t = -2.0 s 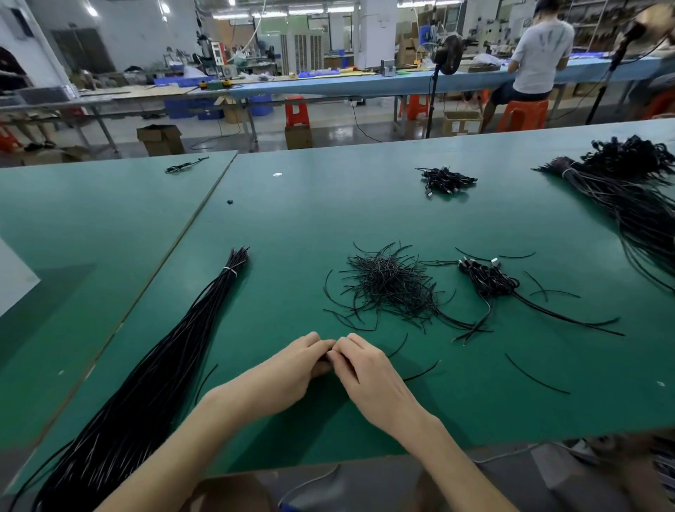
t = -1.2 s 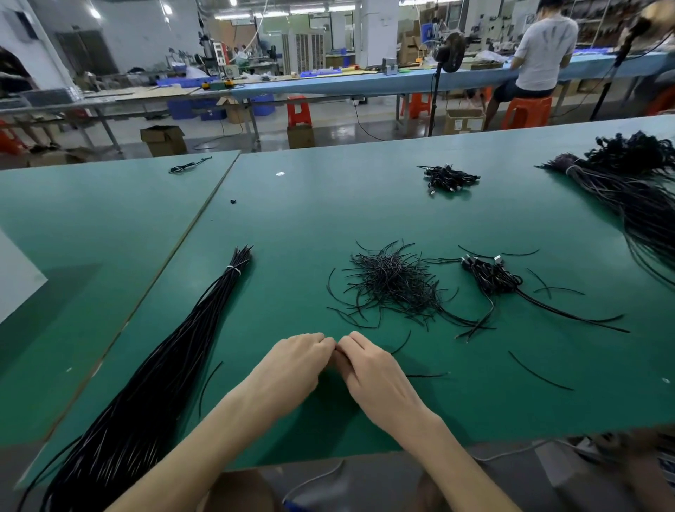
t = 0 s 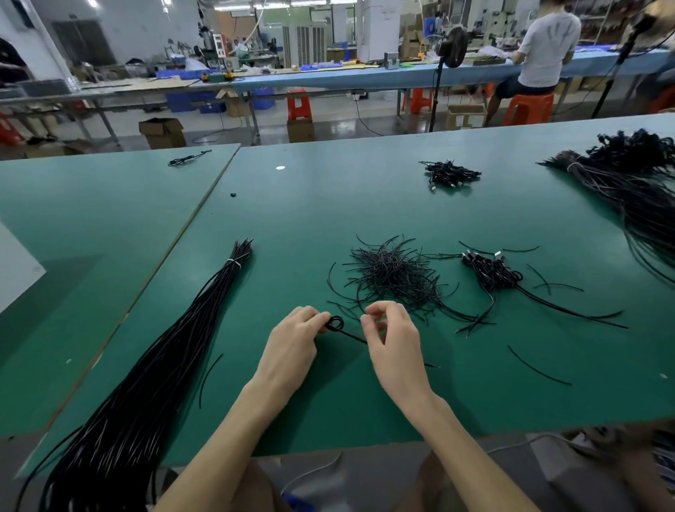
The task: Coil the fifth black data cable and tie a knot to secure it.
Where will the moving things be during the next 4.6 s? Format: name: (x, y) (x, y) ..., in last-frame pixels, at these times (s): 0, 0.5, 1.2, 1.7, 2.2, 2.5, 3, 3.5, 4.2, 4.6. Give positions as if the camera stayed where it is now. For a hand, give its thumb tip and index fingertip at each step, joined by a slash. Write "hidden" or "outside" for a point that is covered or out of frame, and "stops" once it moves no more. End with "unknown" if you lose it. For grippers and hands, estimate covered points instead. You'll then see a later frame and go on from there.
black USB data cable: (332, 324) (332, 323) (333, 324) (333, 323) (315, 315) (322, 322) (314, 334) (313, 334) (319, 326) (322, 319)
thin black twist tie: (330, 283) (330, 283) (334, 300) (344, 284) (304, 316) (322, 315) (316, 313) hidden hidden hidden
left hand: (299, 338)/(326, 319) (298, 339)/(324, 321) (299, 339)/(326, 322) (297, 343)/(324, 321) (305, 325)/(321, 332) (320, 319)/(326, 335) (318, 322)/(326, 334) (312, 325)/(325, 334) (316, 322)/(330, 328) (316, 321)/(335, 321)
right hand: (365, 314)/(365, 312) (342, 296)/(350, 293) (353, 302)/(357, 308) (346, 259)/(343, 266) (323, 312)/(325, 307) (337, 313)/(339, 311) (326, 322)/(307, 302) (321, 328)/(311, 295) (324, 329)/(327, 279) (325, 325)/(328, 288)

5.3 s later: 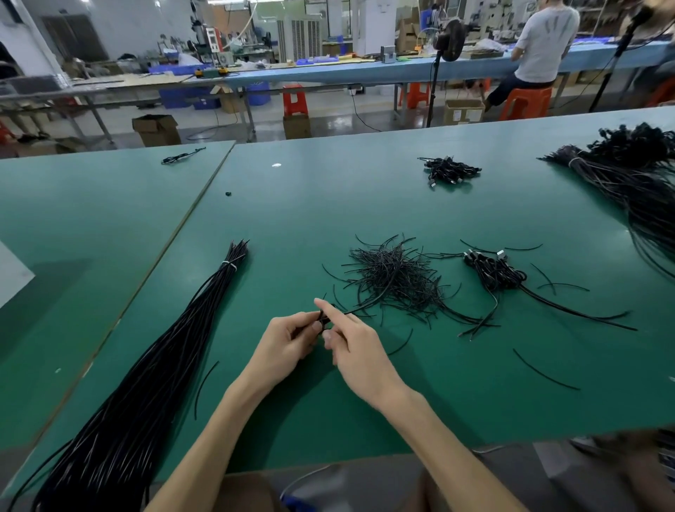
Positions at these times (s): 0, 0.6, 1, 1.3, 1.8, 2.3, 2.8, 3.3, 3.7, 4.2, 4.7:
black USB data cable: (321, 320) (324, 322) (329, 326) (327, 330) (322, 328) (324, 333) (322, 327) (333, 316) (335, 316) (346, 320) (341, 322)
left hand: (316, 324)/(329, 321) (318, 320)/(331, 320) (324, 328)/(334, 327) (319, 344)/(328, 328) (312, 334)/(323, 320) (310, 333)/(315, 325) (305, 326)/(304, 331) (323, 322)/(323, 324) (325, 323)/(324, 325) (345, 331)/(337, 335) (336, 328)/(337, 322)
right hand: (331, 328)/(318, 295) (329, 332)/(314, 303) (339, 330)/(325, 306) (336, 332)/(321, 308) (327, 337)/(315, 313) (325, 339)/(317, 325) (321, 335)/(329, 293) (339, 324)/(353, 312) (340, 328)/(338, 331) (351, 328)/(352, 336) (344, 331)/(350, 342)

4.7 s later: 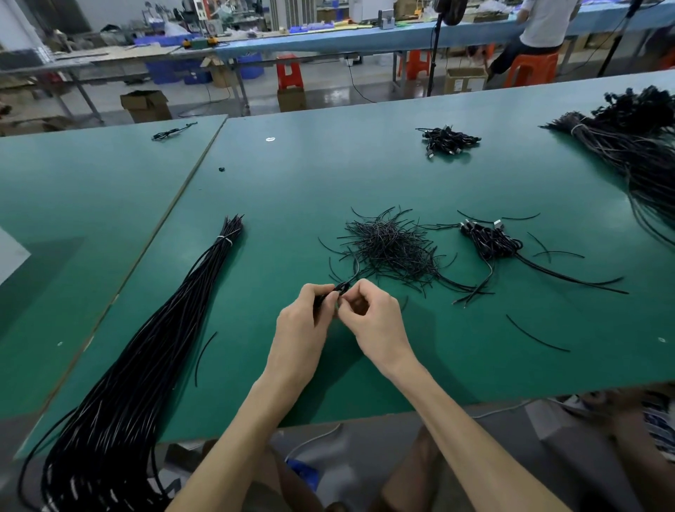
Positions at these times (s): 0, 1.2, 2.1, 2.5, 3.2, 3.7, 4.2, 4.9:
black USB data cable: (337, 291) (327, 297) (328, 295) (326, 300) (332, 292) (331, 295) (328, 295) (326, 301)
left hand: (332, 297)/(333, 292) (335, 279)/(338, 281) (326, 278)/(315, 308) (317, 304)/(334, 289) (329, 281)/(345, 274) (341, 277)/(324, 299) (342, 294)/(324, 309) (330, 294)/(326, 308)

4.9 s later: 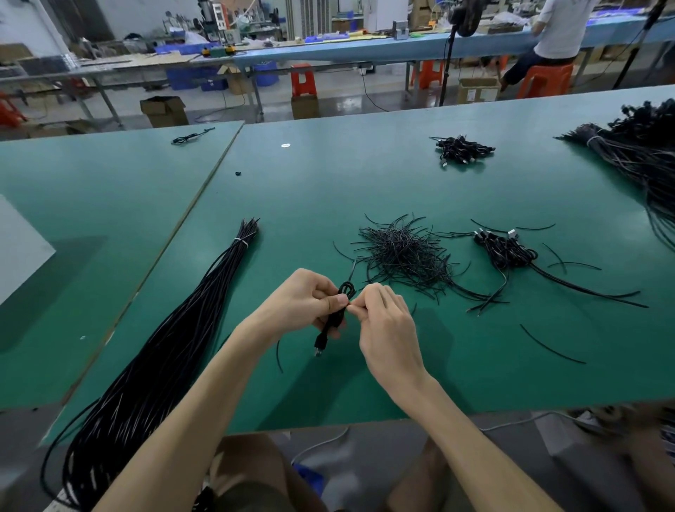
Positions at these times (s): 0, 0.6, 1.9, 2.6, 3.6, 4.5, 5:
black USB data cable: (340, 304) (345, 301) (352, 290) (356, 295) (375, 283) (383, 279) (352, 198)
left hand: (343, 297)/(339, 311) (333, 310)/(354, 272) (356, 310)/(344, 287) (345, 304)/(348, 297) (376, 303)/(379, 292) (352, 287)/(369, 293) (328, 220)/(347, 218)
right hand: (358, 301)/(361, 311) (366, 301)/(367, 309) (370, 298)/(369, 305) (365, 298)/(376, 300) (375, 292)/(383, 298) (372, 285)/(382, 292) (361, 283)/(367, 298)

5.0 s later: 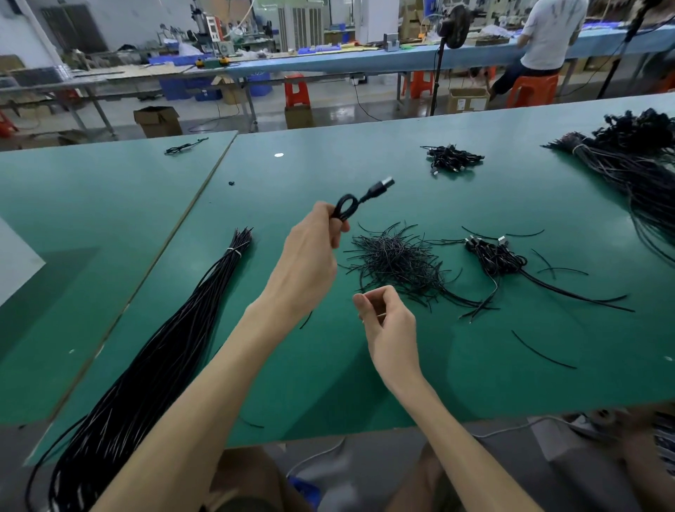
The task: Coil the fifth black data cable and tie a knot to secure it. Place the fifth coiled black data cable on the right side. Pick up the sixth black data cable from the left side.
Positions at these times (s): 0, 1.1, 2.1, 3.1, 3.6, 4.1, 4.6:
black USB data cable: (344, 209) (465, 264) stops
black USB data cable: hidden hidden hidden hidden (239, 299) (235, 329) (274, 369)
left hand: (321, 230)/(339, 229) (456, 257)/(466, 254) (225, 276)/(213, 274) (231, 269)/(224, 276) (233, 295)/(241, 283) (219, 289)/(215, 270) (232, 288)/(226, 274)
right hand: (355, 292)/(361, 307) (355, 339)/(346, 328) (344, 311)/(348, 326) (342, 314)/(347, 328) (242, 292)/(236, 301) (243, 302)/(240, 306) (342, 271)/(340, 275)

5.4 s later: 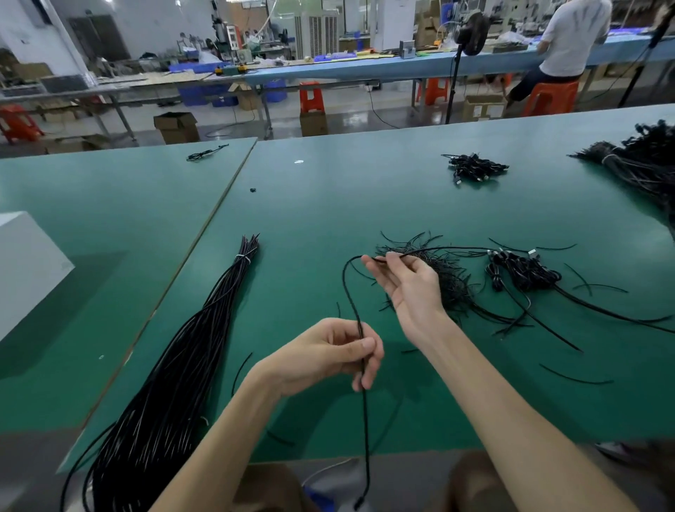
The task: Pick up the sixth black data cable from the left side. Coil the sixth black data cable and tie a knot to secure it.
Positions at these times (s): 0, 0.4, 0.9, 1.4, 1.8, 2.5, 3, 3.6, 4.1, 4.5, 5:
black USB data cable: (353, 264) (312, 254) (354, 252) (381, 251) (379, 250) (367, 249) (369, 247) (370, 248) (369, 249) (369, 290) (364, 315)
left hand: (374, 336)/(382, 352) (304, 244)/(315, 242) (339, 280)/(342, 282) (427, 360)/(405, 305) (367, 298)/(376, 306) (318, 285)/(332, 293) (308, 283)/(324, 296) (314, 285)/(329, 294) (353, 314)/(344, 338) (353, 336)/(371, 332) (347, 323)/(369, 306)
right hand: (389, 254)/(385, 255) (361, 280)/(342, 299) (403, 296)/(384, 284) (421, 289)/(405, 282) (375, 314)/(367, 299) (368, 321)/(364, 330) (369, 316)/(358, 328) (366, 319)/(361, 345) (359, 331)/(370, 340) (379, 316)/(371, 318) (378, 322)/(370, 322)

